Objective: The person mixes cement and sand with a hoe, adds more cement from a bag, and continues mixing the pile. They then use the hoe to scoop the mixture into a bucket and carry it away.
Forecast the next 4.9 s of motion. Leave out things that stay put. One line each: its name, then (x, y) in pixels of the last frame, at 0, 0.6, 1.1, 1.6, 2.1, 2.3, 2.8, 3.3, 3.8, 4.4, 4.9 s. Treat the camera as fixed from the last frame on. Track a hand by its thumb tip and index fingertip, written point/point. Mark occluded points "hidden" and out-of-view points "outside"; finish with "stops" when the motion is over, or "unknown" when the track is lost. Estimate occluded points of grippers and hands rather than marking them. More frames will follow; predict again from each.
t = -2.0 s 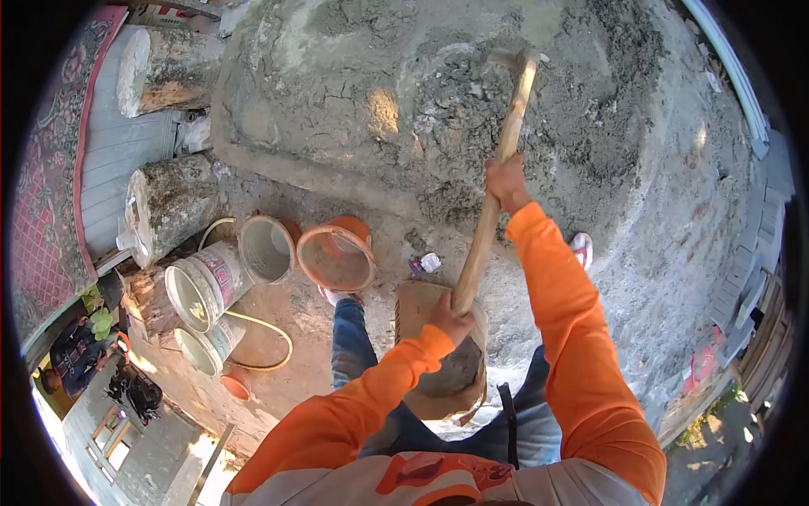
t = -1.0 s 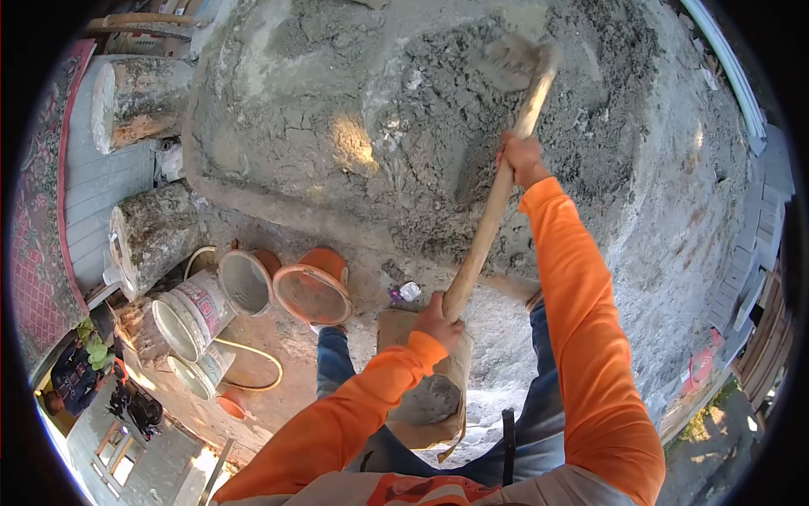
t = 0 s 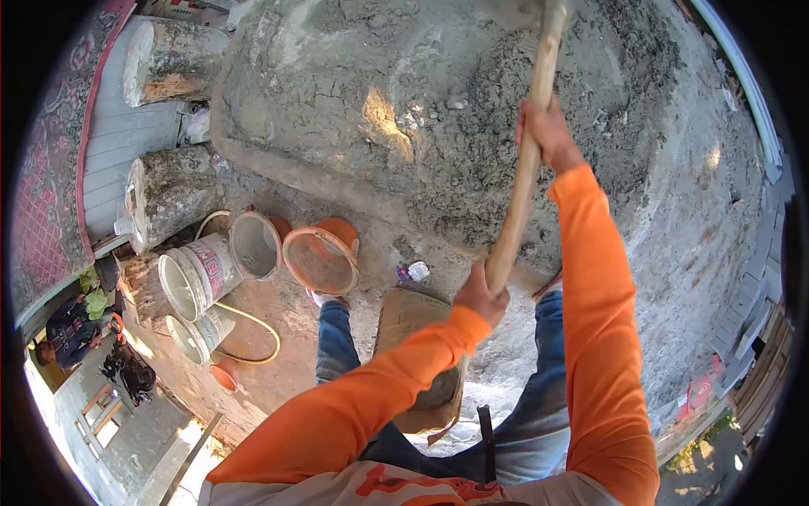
wooden-handled hoe: (537, 108) (624, 220) (544, 138) (473, 307) (419, 328) (407, 311) (439, 276) (496, 187) (410, 305) (467, 278) (448, 205)
left hand: (505, 290)/(488, 268) (640, 425)/(628, 402) (512, 292)/(503, 288) (325, 440)/(319, 419) (298, 493)/(287, 467) (299, 462)/(295, 442) (339, 438)/(335, 413) (420, 355)/(417, 335) (327, 453)/(325, 426) (379, 431)/(375, 405) (399, 378)/(392, 350)
right hand: (521, 107)/(530, 102) (627, 247)/(626, 216) (528, 140)/(547, 140) (407, 344)/(426, 337) (363, 366)/(380, 362) (363, 337)/(381, 336) (401, 300)/(415, 299) (476, 191)/(489, 192) (378, 327)/(392, 324) (433, 300)/(446, 297) (429, 222)/(444, 221)

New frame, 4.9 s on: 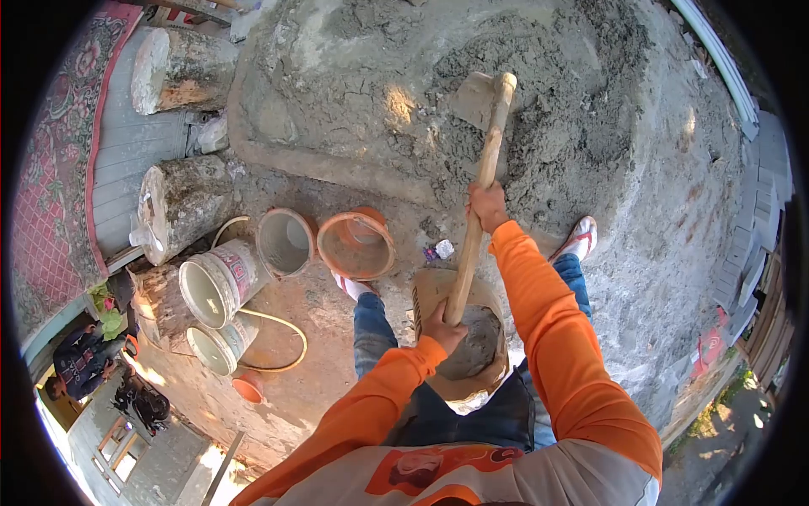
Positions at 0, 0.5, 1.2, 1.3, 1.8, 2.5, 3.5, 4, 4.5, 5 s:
wooden-handled hoe: (485, 171) (514, 157) (533, 161) (548, 176) (499, 123) (550, 143) (528, 187) (552, 200) (479, 244) (539, 116)
left hand: (461, 326)/(450, 303) (554, 305)/(535, 295) (528, 311)/(513, 298) (525, 334)/(511, 317) (497, 258)/(483, 248) (507, 268)/(494, 254) (437, 344)/(435, 328) (490, 264)/(480, 234) (355, 397)/(349, 373) (493, 250)/(483, 228)
right hand: (471, 187)/(481, 186) (505, 174)/(507, 172) (524, 179)/(528, 179) (537, 195)/(540, 191) (492, 135)/(497, 137) (534, 149)/(537, 157) (506, 206)/(523, 210) (555, 175)/(551, 178) (434, 266)/(443, 261) (521, 121)/(522, 129)

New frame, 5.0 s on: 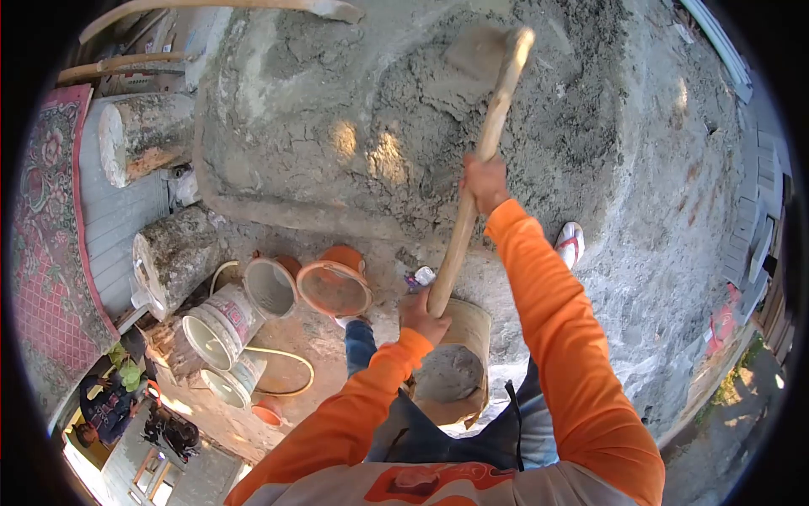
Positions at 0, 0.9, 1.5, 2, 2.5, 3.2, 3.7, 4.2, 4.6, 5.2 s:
wooden-handled hoe: (488, 145) (481, 125) (588, 127) (504, 309) (505, 238) (529, 254) (335, 431) (208, 400) (252, 344) (378, 259)
left hand: (445, 308)/(434, 284) (514, 274)/(489, 258) (551, 267)/(534, 250) (395, 433)/(386, 418) (434, 385)/(426, 364) (546, 407)/(516, 368) outside outside/(265, 475) (347, 420)/(344, 399) (457, 426)/(442, 399)
right hand: (467, 155)/(471, 161) (465, 123)/(470, 131) (572, 114)/(571, 123) (464, 331)/(469, 329) (488, 234)/(486, 236) (512, 203)/(511, 208) (412, 275)/(420, 292) (228, 369)/(237, 371) (263, 360)/(264, 351) (367, 300)/(374, 293)

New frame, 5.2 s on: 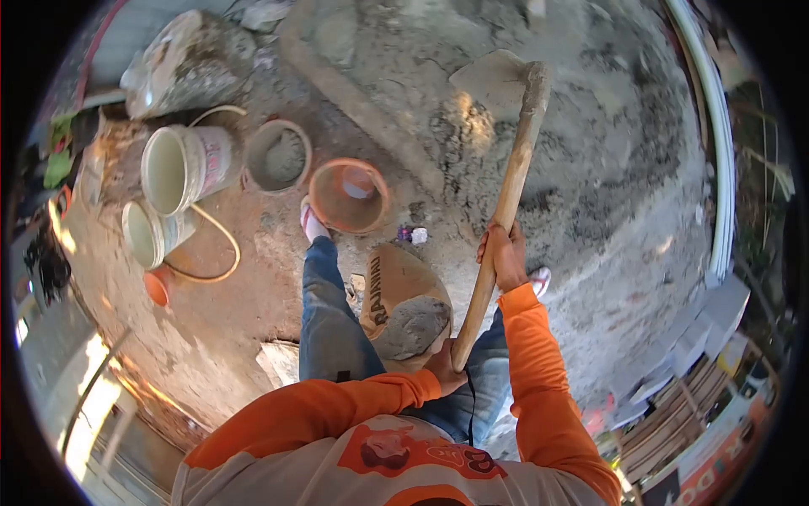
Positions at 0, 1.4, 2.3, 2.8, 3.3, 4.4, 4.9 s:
wooden-handled hoe: (508, 202) (421, 206) (342, 169) (612, 217) (554, 245) (299, 276) (310, 258)
left hand: (466, 370)/(458, 342) (502, 490)/(532, 426) (409, 345)/(393, 321) (545, 301)/(547, 274) (565, 338)/(552, 340) (213, 429)/(222, 391) (216, 349)/(212, 336)
right hand: (493, 225)/(494, 223) (444, 186)/(452, 196) (319, 213)/(323, 208) (612, 202)/(607, 207) (534, 221)/(531, 225) (349, 214)/(351, 219) (321, 235)/(320, 238)

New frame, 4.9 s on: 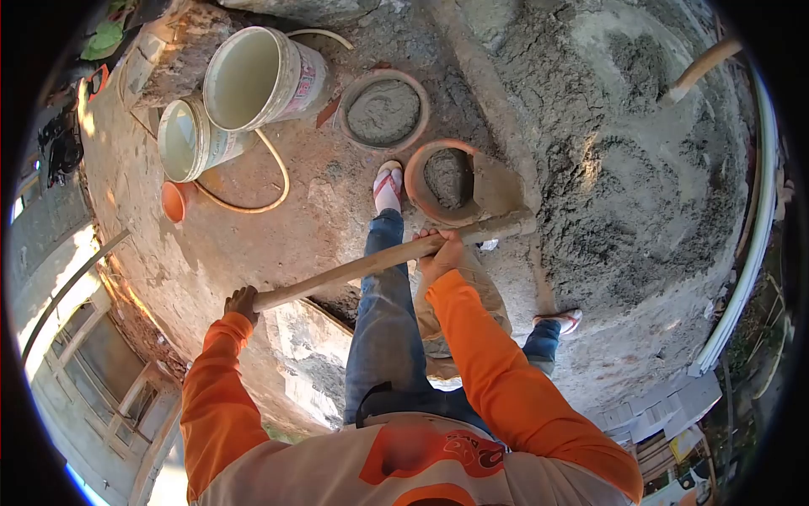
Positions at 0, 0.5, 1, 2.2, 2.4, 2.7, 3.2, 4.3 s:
wooden-handled hoe: (417, 248) (652, 313) (616, 331) (475, 293) (409, 245) (478, 283) (641, 299) (643, 262)
left hand: (255, 310)/(255, 295) (543, 345)/(551, 326) (584, 400)/(576, 391) (290, 436)/(286, 390) (230, 308)/(232, 284) (301, 330)/(306, 309) (576, 428)/(592, 404) (300, 239)/(301, 238)
right hand: (443, 230)/(440, 232) (666, 301)/(661, 298) (605, 307)/(598, 305) (498, 238)/(496, 242) (447, 222)/(444, 224) (524, 260)/(519, 262) (636, 308)/(630, 311) (655, 320)/(648, 345)

